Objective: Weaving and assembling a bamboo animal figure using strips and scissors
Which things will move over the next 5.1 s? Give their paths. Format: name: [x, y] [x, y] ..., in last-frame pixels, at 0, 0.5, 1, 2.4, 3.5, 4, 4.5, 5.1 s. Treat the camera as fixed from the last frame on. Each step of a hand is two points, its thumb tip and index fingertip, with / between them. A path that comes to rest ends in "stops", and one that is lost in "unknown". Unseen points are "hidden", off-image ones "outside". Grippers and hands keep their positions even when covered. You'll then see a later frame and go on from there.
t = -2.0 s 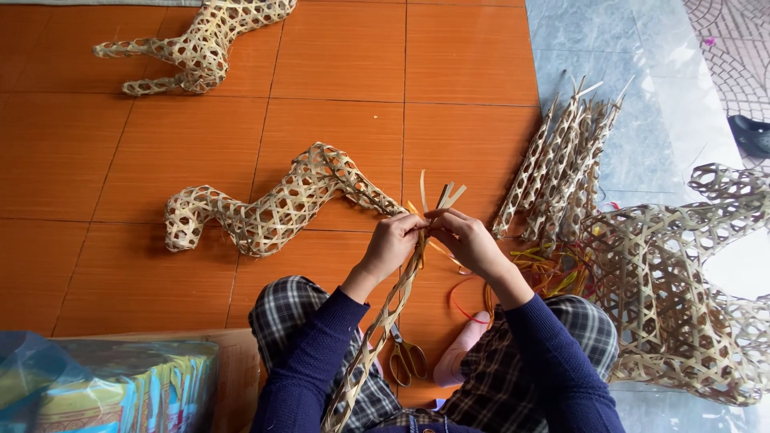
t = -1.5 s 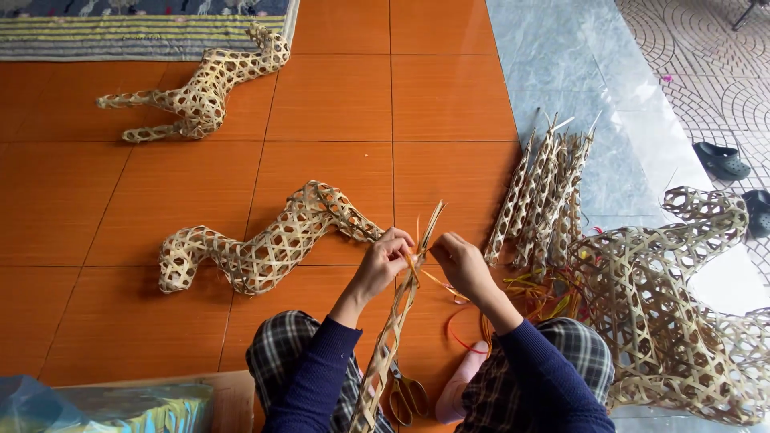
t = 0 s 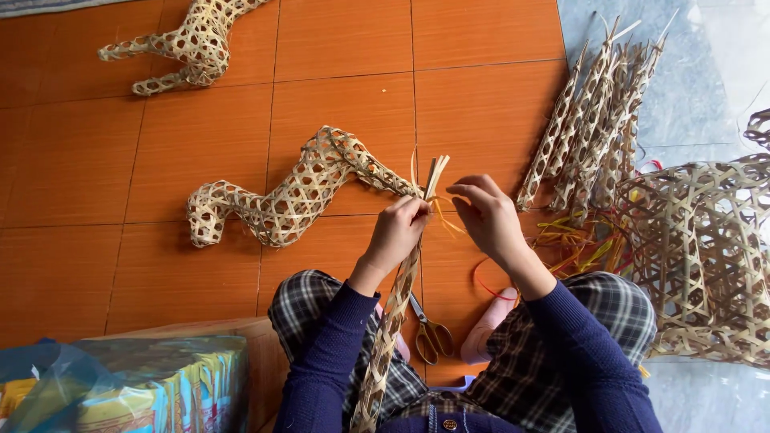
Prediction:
woven bamboo leg tube: [395, 307] [399, 308] [400, 306] [398, 296] [348, 216] [379, 191] [389, 210] [375, 236]
yellow-handled scissors: [427, 331] [427, 331] [427, 331] [427, 331] [427, 331] [427, 331] [429, 300] [420, 272]
orange tie strip: [438, 207] [438, 203] [427, 203] [432, 194] [343, 163] [368, 172] [388, 200] [370, 208]
left hand: [426, 214]/[430, 213] [432, 206]/[437, 207] [425, 217]/[426, 179] [425, 204]/[424, 205] [346, 165]/[354, 154] [380, 177]/[389, 174] [399, 210]/[404, 193] [394, 217]/[410, 203]
right hand: [450, 202]/[444, 192] [439, 213]/[430, 211] [437, 214]/[435, 214] [449, 191]/[458, 173] [451, 293]/[456, 300] [445, 308]/[455, 319] [433, 318]/[437, 303] [416, 285]/[407, 272]

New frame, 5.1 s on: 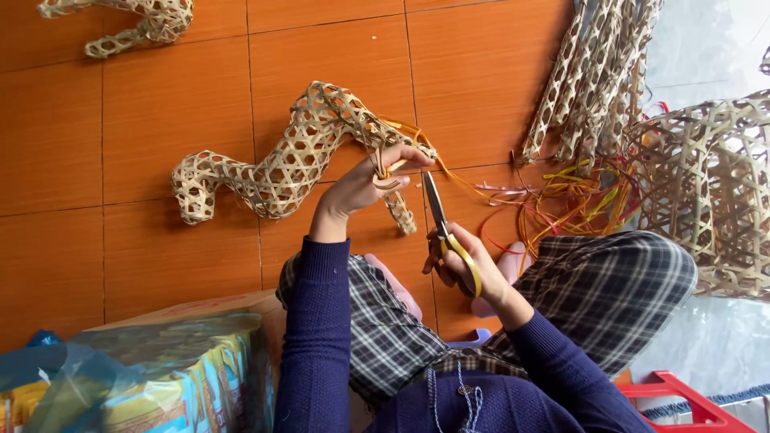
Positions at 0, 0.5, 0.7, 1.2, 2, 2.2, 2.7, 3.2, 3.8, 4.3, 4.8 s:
woven bamboo leg tube: [395, 202] [397, 212] [403, 217] [431, 206] [410, 187] [405, 191] [391, 187] [392, 190] [426, 201] [509, 178] [509, 165]
yellow-handled scissors: [445, 237] [435, 249] [439, 243] [456, 237] [482, 224] [478, 233] stops
orange tie strip: [387, 172] [394, 180] [397, 187] [403, 174] [413, 154] [401, 163] [398, 156] [396, 157] [442, 173] [503, 149] [574, 122]
left hand: [414, 180]/[432, 163] [416, 197]/[438, 172] [421, 208]/[441, 181] [444, 217]/[459, 215] [415, 159]/[414, 131] [413, 168]/[417, 145] [409, 167]/[414, 145] [408, 165]/[412, 147] [460, 186]/[450, 183] [371, 151]/[356, 133] [237, 204]/[241, 218]
right hand: [440, 250]/[428, 238] [440, 256]/[417, 247] [444, 255]/[420, 245] [469, 220]/[436, 245] [456, 232]/[458, 227] [460, 233]/[454, 222] [507, 429]/[530, 425] [430, 298]/[428, 288] [570, 186]/[572, 151] [525, 144]/[520, 145] [571, 126]/[562, 96]

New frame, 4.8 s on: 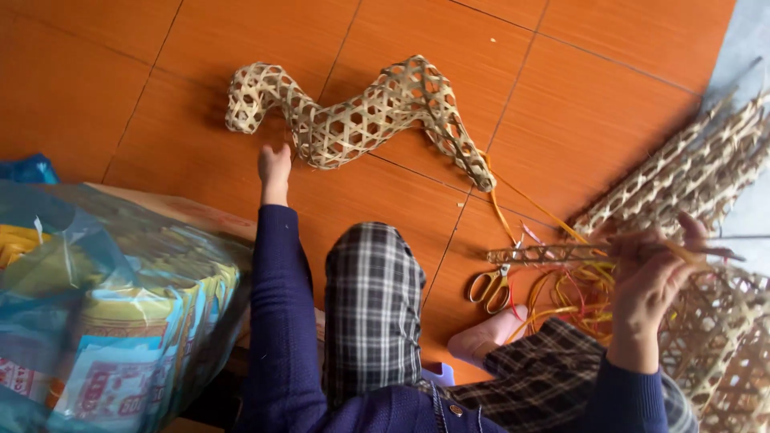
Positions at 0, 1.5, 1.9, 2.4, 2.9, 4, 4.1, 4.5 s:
woven bamboo horse figure: [355, 124] [544, 68] [583, 141] [586, 115] [579, 123] [561, 96] [565, 102] [539, 106]
woven bamboo leg tube: [584, 254] [556, 279] [543, 283] [534, 289] [527, 294] [506, 246] [498, 247] [508, 274]
orange tie strip: [680, 253] [560, 200] [544, 208] [529, 216] [517, 222] hidden hidden [489, 212]
left hand: [286, 136]/[282, 151] [470, 117]/[443, 95] [511, 166]/[486, 120] [493, 184]/[491, 127] [511, 203]/[505, 153] [496, 189]/[478, 137] [494, 188]/[477, 136] [477, 176]/[464, 129]
right hand: [679, 258]/[678, 219] [556, 218]/[559, 206] [534, 208]/[530, 213] [519, 206]/[507, 187] [528, 193]/[524, 206] [531, 195]/[535, 192] [527, 196]/[539, 190] [509, 207]/[516, 199]

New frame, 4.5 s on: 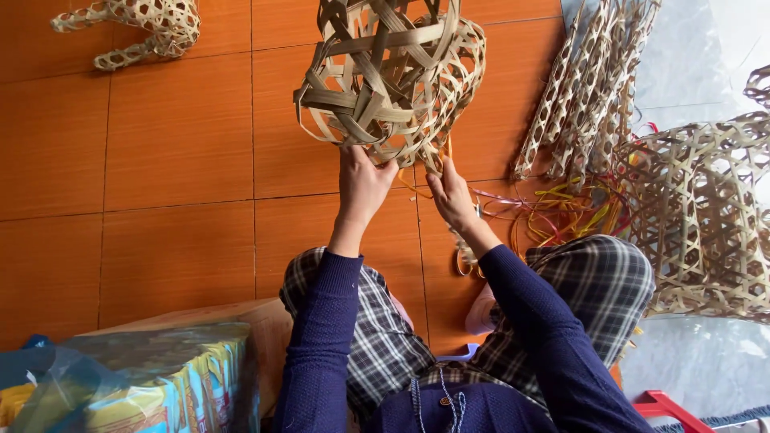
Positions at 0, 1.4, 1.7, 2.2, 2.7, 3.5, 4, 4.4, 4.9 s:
woven bamboo horse figure: [409, 84] [410, 123] [402, 128] [399, 136] [390, 163] [421, 115] [422, 121] [419, 119] [424, 105]
woven bamboo leg tube: [457, 229] [426, 218] [431, 213] [438, 204] [438, 204] [441, 240] [443, 256] [442, 245] [413, 216]
orange tie strip: [415, 186] hidden hidden hidden hidden [403, 192] [403, 203] [405, 210] [412, 186]
left hand: [390, 162]/[358, 131] [389, 180]/[382, 154] [393, 185]/[381, 158] [371, 189]/[346, 162] [409, 194]/[374, 168] [378, 174]/[363, 175] [419, 178]/[391, 186] [415, 172]/[394, 183] [404, 170]/[385, 181]
right hand: [427, 173]/[432, 165] [425, 186]/[436, 173] [434, 181]/[439, 163] [423, 179]/[427, 158] [424, 174]/[426, 154] [397, 180]/[413, 185] [403, 194]/[411, 195] [400, 201]/[411, 189] [423, 183]/[419, 177]

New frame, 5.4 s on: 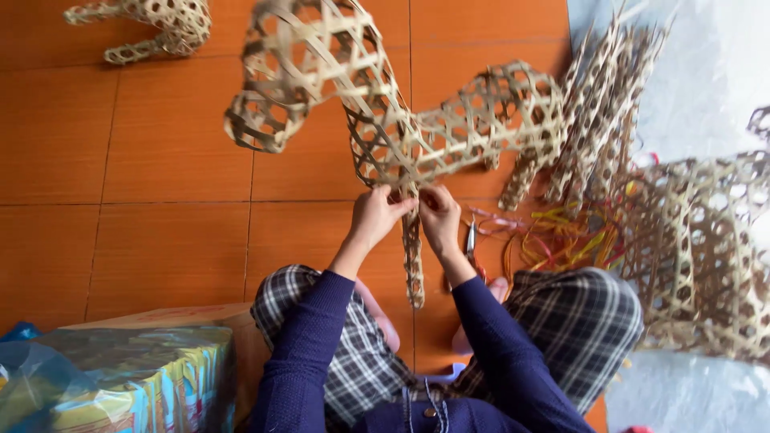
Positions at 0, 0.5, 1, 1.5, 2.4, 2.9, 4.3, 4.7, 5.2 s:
woven bamboo horse figure: [439, 138] [433, 145] [427, 142] [415, 130] [454, 220] [455, 216] [463, 218] [458, 225] [457, 222]
woven bamboo leg tube: [413, 247] [412, 261] [409, 258] [443, 267] [447, 306] [452, 304] [466, 344] stops
orange tie strip: [411, 206] [410, 205] [408, 204] hidden hidden hidden hidden [424, 265] [431, 260]
left hand: [418, 199]/[392, 210] [410, 207]/[395, 210] [409, 199]/[391, 190] [400, 194]/[399, 182] [406, 243]/[410, 243] [412, 254]/[417, 250] [430, 260]/[429, 257] [431, 260]/[431, 253] [426, 261]/[419, 257]
right hand: [419, 197]/[419, 191] [417, 203]/[414, 199] [395, 218]/[411, 191] [388, 196]/[401, 154] [412, 242]/[426, 216] [413, 246]/[428, 218] [427, 252]/[428, 248] [429, 247]/[420, 243] [432, 257]/[432, 255]

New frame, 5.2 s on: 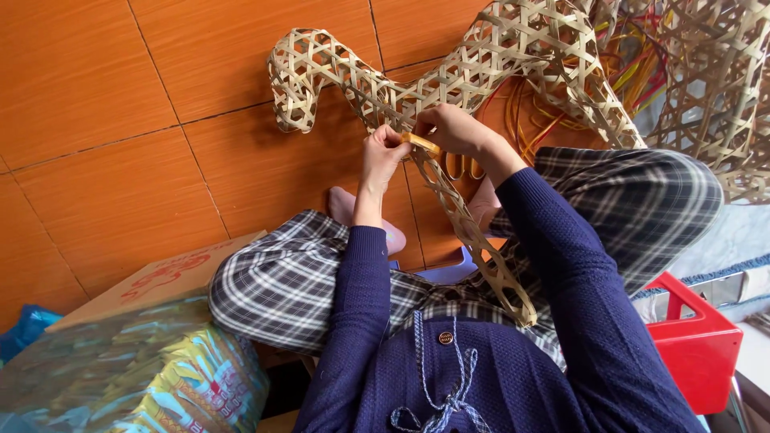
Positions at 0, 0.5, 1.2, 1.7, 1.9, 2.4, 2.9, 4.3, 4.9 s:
woven bamboo horse figure: [445, 84] [448, 83] [460, 69] [468, 72] [468, 72] [474, 66] [460, 78] [449, 60] [450, 52]
woven bamboo leg tube: [472, 235] [470, 235] [474, 236] [468, 219] [471, 218] [472, 220] [470, 227] [463, 199] [455, 187]
yellow-handled scissors: [461, 162] [461, 162] [461, 162] hidden hidden hidden hidden [463, 126] [477, 129]
orange tie strip: [420, 143] [412, 154] [397, 142] [406, 132] [410, 128] [412, 168] [402, 165] [411, 90] [415, 80]
left hand: [413, 144]/[404, 142] [397, 137]/[399, 137] [395, 123]/[391, 134] [400, 114]/[412, 120] [407, 115]/[409, 120] [409, 120]/[410, 120] [399, 120]/[404, 115] [423, 138]/[423, 140] [432, 157]/[433, 154]
right hand: [419, 141]/[419, 138] [410, 132]/[400, 125] [418, 124]/[420, 134] [405, 128]/[414, 132] [414, 122]/[411, 127] [428, 100]/[415, 98] [405, 133]/[401, 129] [448, 139]/[458, 140] [459, 140]/[477, 133]

